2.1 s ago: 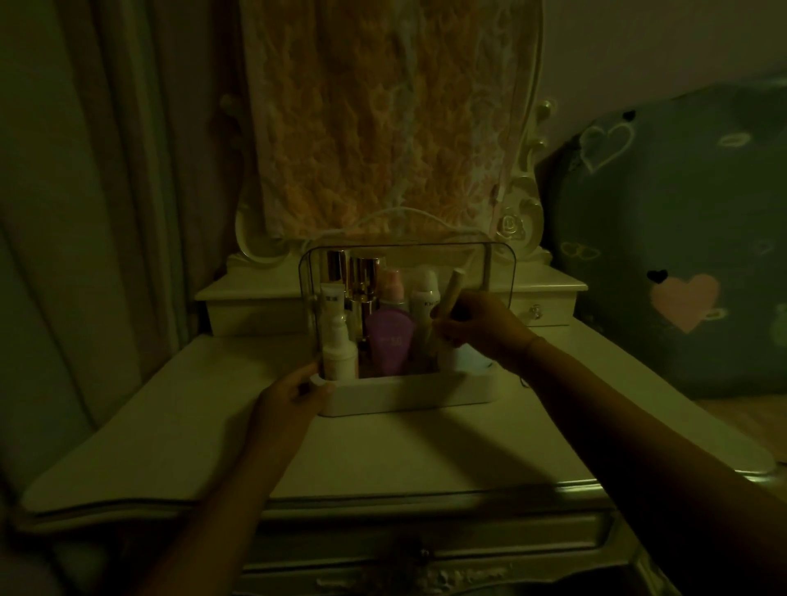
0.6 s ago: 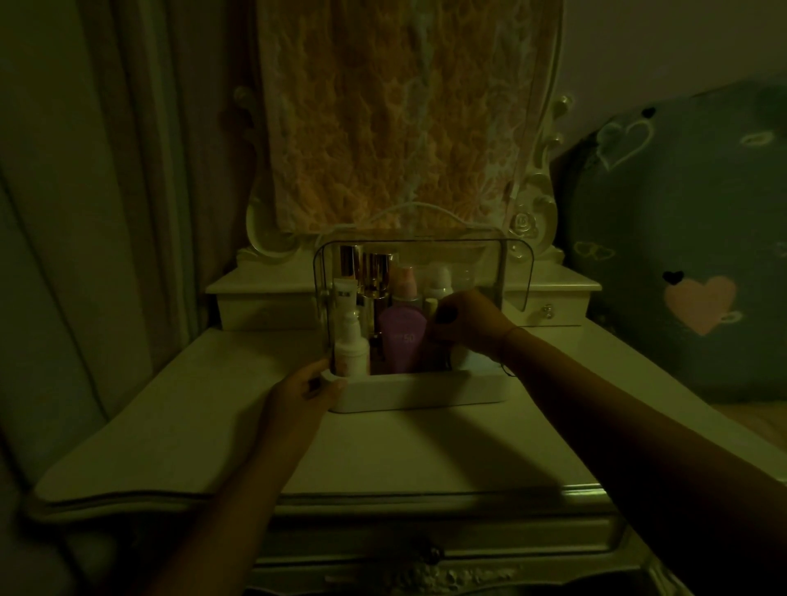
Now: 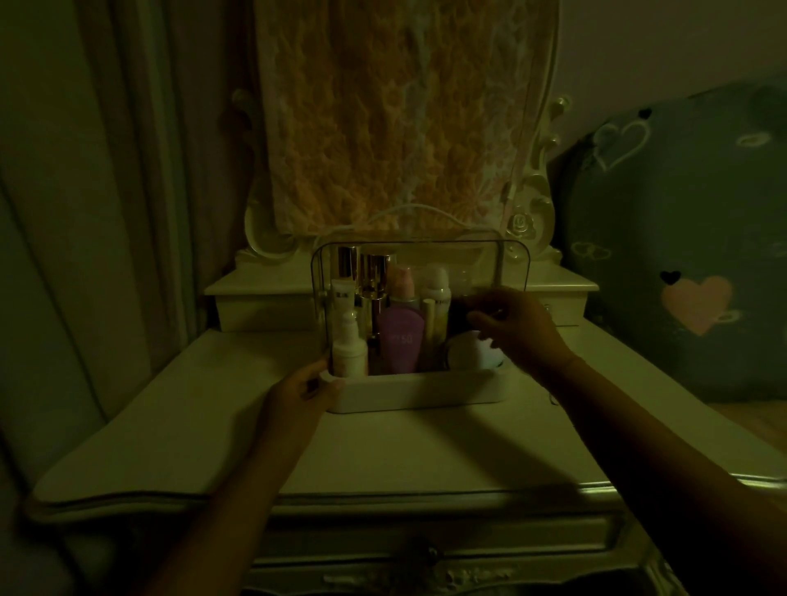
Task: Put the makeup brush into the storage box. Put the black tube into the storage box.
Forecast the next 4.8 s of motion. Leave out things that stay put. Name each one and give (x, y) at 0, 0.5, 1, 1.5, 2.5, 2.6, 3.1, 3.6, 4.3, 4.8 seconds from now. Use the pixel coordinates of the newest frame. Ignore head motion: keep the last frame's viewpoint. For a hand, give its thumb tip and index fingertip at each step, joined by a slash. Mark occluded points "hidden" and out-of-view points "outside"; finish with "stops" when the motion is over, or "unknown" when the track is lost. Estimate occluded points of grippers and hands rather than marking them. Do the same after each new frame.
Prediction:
glossy black tube: hidden (520, 354) (518, 352) (541, 343) (478, 305) (462, 298) (448, 320) (436, 335) stops
right hand: (471, 311)/(466, 299) (547, 346)/(553, 338) (516, 347)/(529, 358) (548, 357)/(547, 358) (481, 315)/(472, 317) (465, 306)/(465, 308) (449, 329)/(449, 327) (444, 341)/(445, 343) (444, 301)/(451, 275) (401, 310)/(394, 300)

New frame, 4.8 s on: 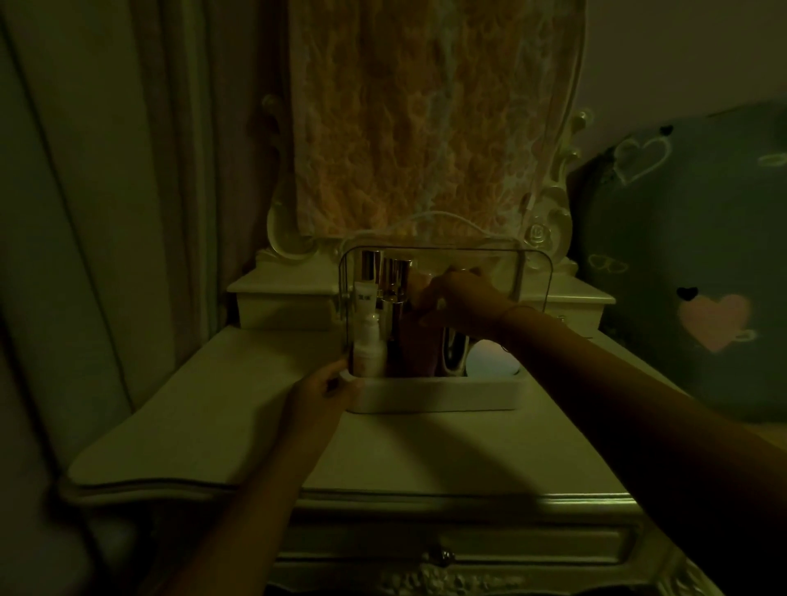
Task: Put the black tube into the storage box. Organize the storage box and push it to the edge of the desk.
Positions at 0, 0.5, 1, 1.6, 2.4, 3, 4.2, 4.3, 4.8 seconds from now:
glossy black tube: (455, 343) (455, 343) (455, 343) (455, 343) (455, 343) (455, 343) (413, 334) (398, 334) (335, 328)
white storage box with clear lid: (437, 332) (437, 332) (437, 332) (437, 332) (436, 328) (435, 331) (393, 325) (378, 323) (323, 318)
purple bottle: (419, 342) (411, 342) (410, 341) (410, 341) (410, 341) (410, 341) (368, 337) (352, 336) (291, 329)
left hand: (358, 376)/(350, 353) (359, 377)/(349, 355) (361, 378)/(350, 354) (325, 339)/(313, 326) (346, 291)/(340, 285) (360, 349)/(336, 338) (324, 354)/(294, 340) (309, 353)/(280, 338) (247, 348)/(231, 330)
right hand: (423, 314)/(415, 304) (411, 312)/(408, 308) (413, 314)/(408, 307) (564, 308)/(561, 300) (548, 288)/(528, 280) (523, 348)/(509, 341) (459, 367)/(477, 329) (445, 366)/(461, 327) (387, 361)/(403, 319)

